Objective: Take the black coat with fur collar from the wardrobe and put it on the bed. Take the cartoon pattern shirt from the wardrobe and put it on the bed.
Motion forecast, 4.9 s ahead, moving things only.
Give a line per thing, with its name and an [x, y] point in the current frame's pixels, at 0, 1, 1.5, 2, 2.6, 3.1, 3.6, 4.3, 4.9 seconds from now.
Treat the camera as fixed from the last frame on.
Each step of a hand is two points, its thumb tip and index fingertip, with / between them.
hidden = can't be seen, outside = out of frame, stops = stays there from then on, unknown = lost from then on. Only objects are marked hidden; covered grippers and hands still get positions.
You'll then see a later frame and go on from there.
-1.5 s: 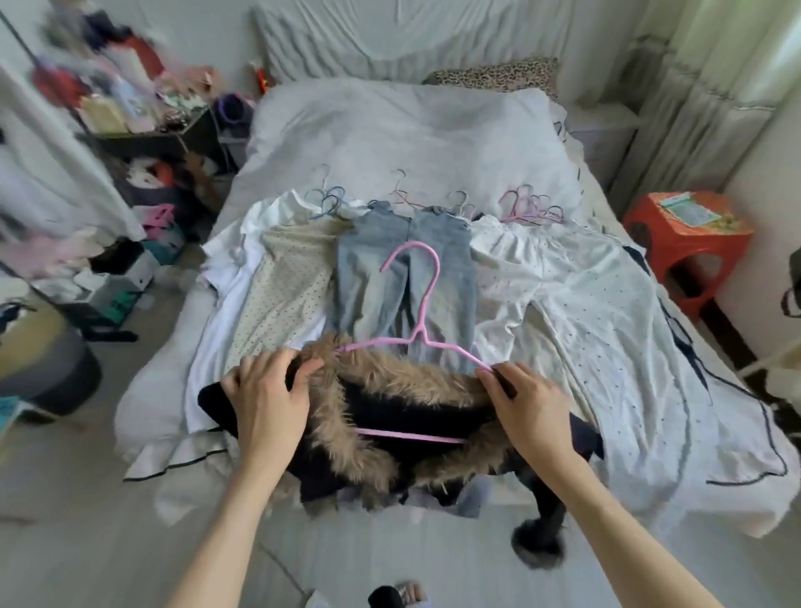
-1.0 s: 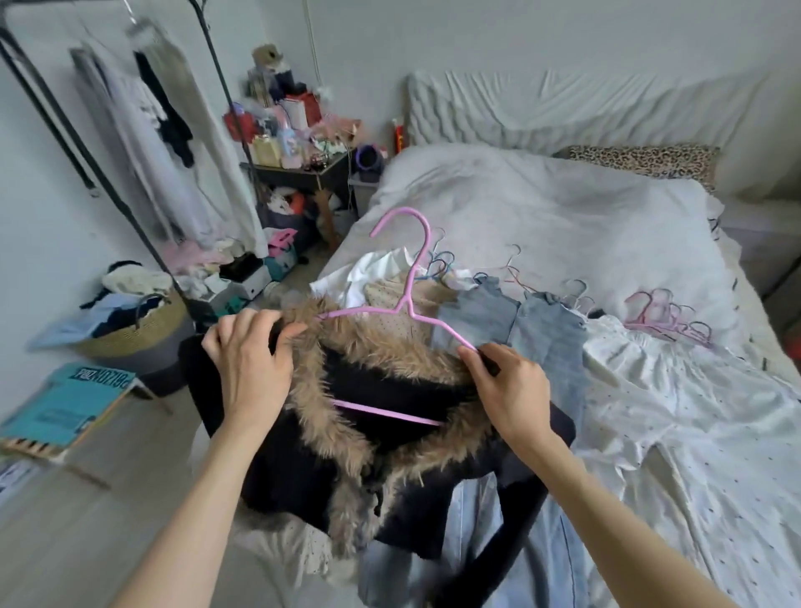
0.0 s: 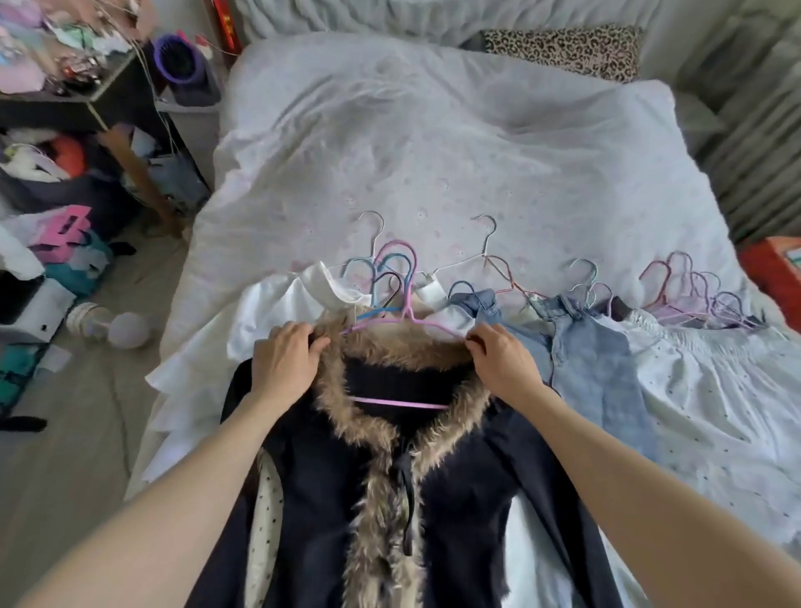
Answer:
black coat with fur collar on a pink hanger: [394, 508] [308, 446] stops
left hand: [320, 334]/[306, 336] outside unknown
right hand: [472, 335]/[471, 336] outside unknown

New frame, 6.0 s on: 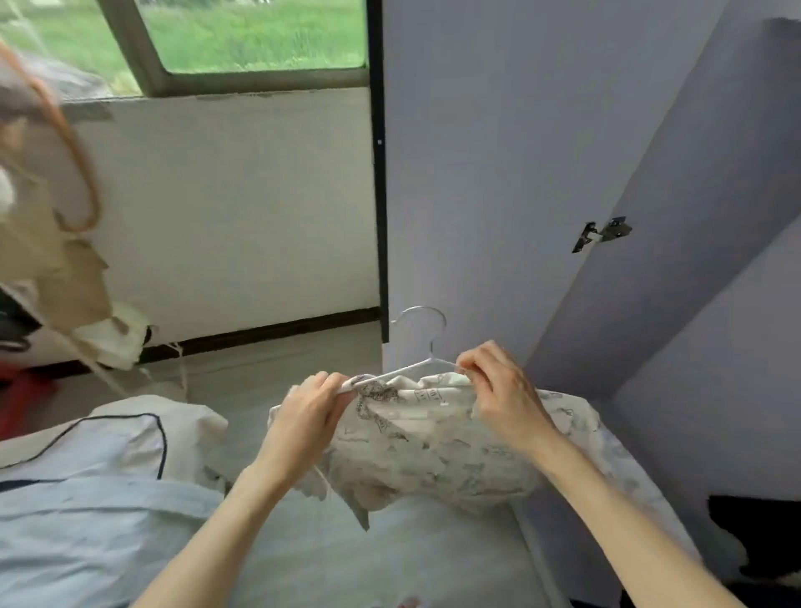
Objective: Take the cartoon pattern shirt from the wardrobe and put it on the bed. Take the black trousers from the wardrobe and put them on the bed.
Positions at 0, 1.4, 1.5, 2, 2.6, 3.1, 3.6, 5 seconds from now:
white cartoon pattern shirt on a wire hanger: [432, 445] outside outside outside outside outside outside hidden
right hand: [466, 365]/[453, 373] outside outside outside outside outside outside [688, 598]/[775, 586]

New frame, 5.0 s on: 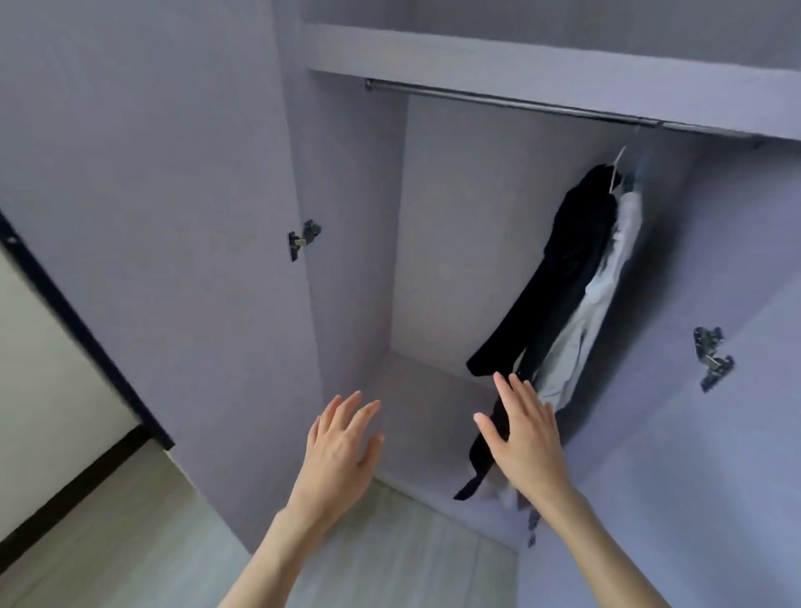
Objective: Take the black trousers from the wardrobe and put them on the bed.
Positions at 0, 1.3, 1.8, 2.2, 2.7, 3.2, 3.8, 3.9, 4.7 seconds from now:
black trousers on a wire hanger: [557, 301] [589, 273] [582, 263] [573, 250] [539, 277] [480, 332] [366, 405] [345, 422] outside
left hand: [379, 433]/[376, 402] [622, 232]/[608, 211] [585, 209]/[578, 208] [559, 196]/[562, 202] [522, 246]/[521, 250] [390, 274]/[381, 250] [259, 390]/[242, 411] [228, 425]/[214, 462] unknown
right hand: [473, 408]/[496, 369] [630, 247]/[642, 219] [639, 246]/[648, 220] [636, 241]/[645, 218] [549, 194]/[546, 198] [449, 270]/[448, 274] [294, 349]/[331, 356] [260, 366]/[303, 366] outside

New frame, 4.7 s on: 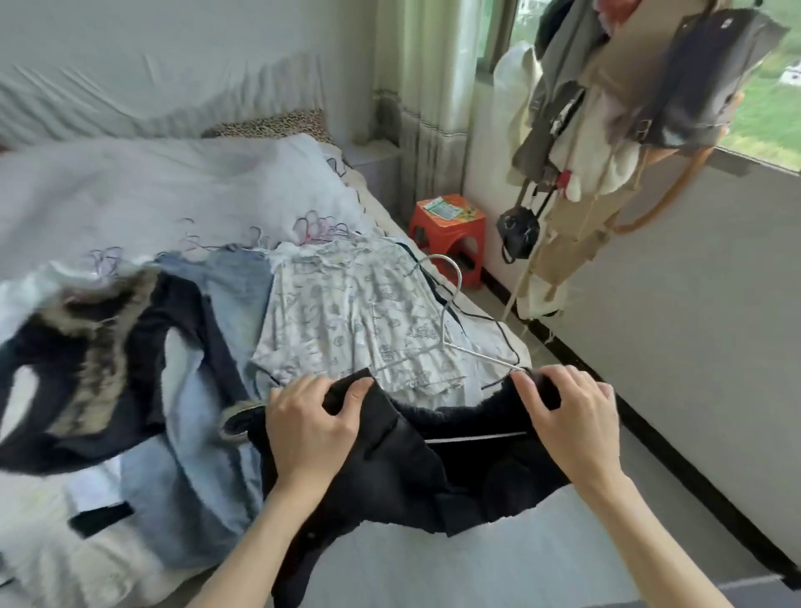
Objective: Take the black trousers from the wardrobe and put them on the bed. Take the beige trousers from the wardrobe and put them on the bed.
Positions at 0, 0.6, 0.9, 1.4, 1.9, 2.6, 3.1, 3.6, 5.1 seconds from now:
black trousers on a wire hanger: [407, 470] [152, 422] [87, 277] [140, 253] [187, 286] [195, 319] stops
left hand: [364, 374]/[333, 414] outside outside [46, 155]/[36, 167] [127, 209]/[116, 218] [185, 225]/[185, 213] [300, 209]/[312, 201] [556, 357]/[579, 341] unknown
right hand: [518, 374]/[532, 389] [185, 240]/[245, 271] [117, 96]/[182, 143] [165, 141]/[195, 160] [207, 200]/[219, 210] [236, 220]/[245, 208] [325, 204]/[356, 209] [612, 389]/[671, 392] unknown

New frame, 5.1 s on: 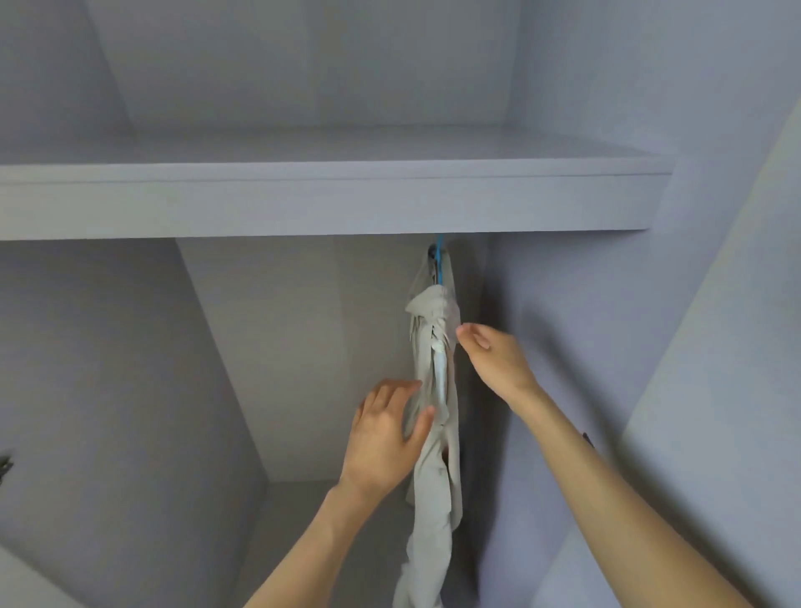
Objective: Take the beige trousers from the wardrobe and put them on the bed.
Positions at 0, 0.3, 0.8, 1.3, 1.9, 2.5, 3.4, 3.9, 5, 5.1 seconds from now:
beige drawstring trousers on a blue hanger: [434, 445] [441, 429] [435, 420] [433, 407] [324, 523] outside hidden hidden hidden hidden
left hand: [432, 408]/[420, 381] [457, 388]/[445, 347] [448, 396]/[435, 359] [427, 424]/[429, 396] [169, 486]/[159, 467] unknown
right hand: [459, 330]/[458, 332] [435, 297]/[438, 317] [436, 309]/[434, 318] [428, 328]/[431, 342] [332, 410]/[337, 416] outside unknown

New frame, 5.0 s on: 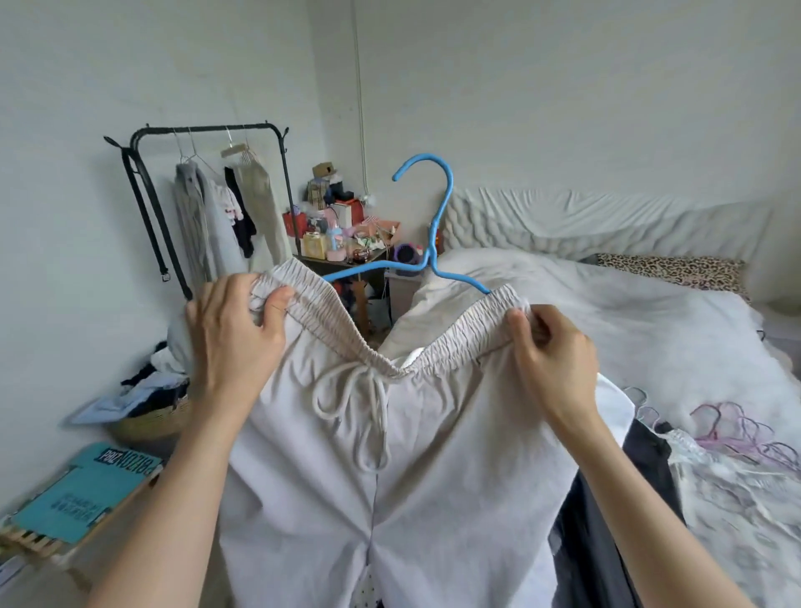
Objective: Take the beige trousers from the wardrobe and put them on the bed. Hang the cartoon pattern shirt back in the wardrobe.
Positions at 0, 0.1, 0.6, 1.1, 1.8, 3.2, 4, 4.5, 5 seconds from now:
white cartoon pattern shirt on a wire hanger: [738, 533] [738, 533] [738, 533] [738, 533] [738, 533] [738, 533] outside outside outside
beige drawstring trousers on a blue hanger: [382, 501] [380, 457] [429, 432] [438, 457] [459, 482] [459, 482] hidden hidden hidden
left hand: [281, 284]/[260, 287] [298, 270]/[279, 271] [393, 311]/[382, 314] [421, 360]/[414, 360] [444, 465]/[445, 462] outside [727, 471]/[709, 458] [749, 458]/[745, 461] outside
right hand: [517, 310]/[528, 337] [502, 291]/[511, 313] [511, 338]/[514, 346] [517, 385]/[519, 383] [506, 496]/[528, 481] outside outside outside outside

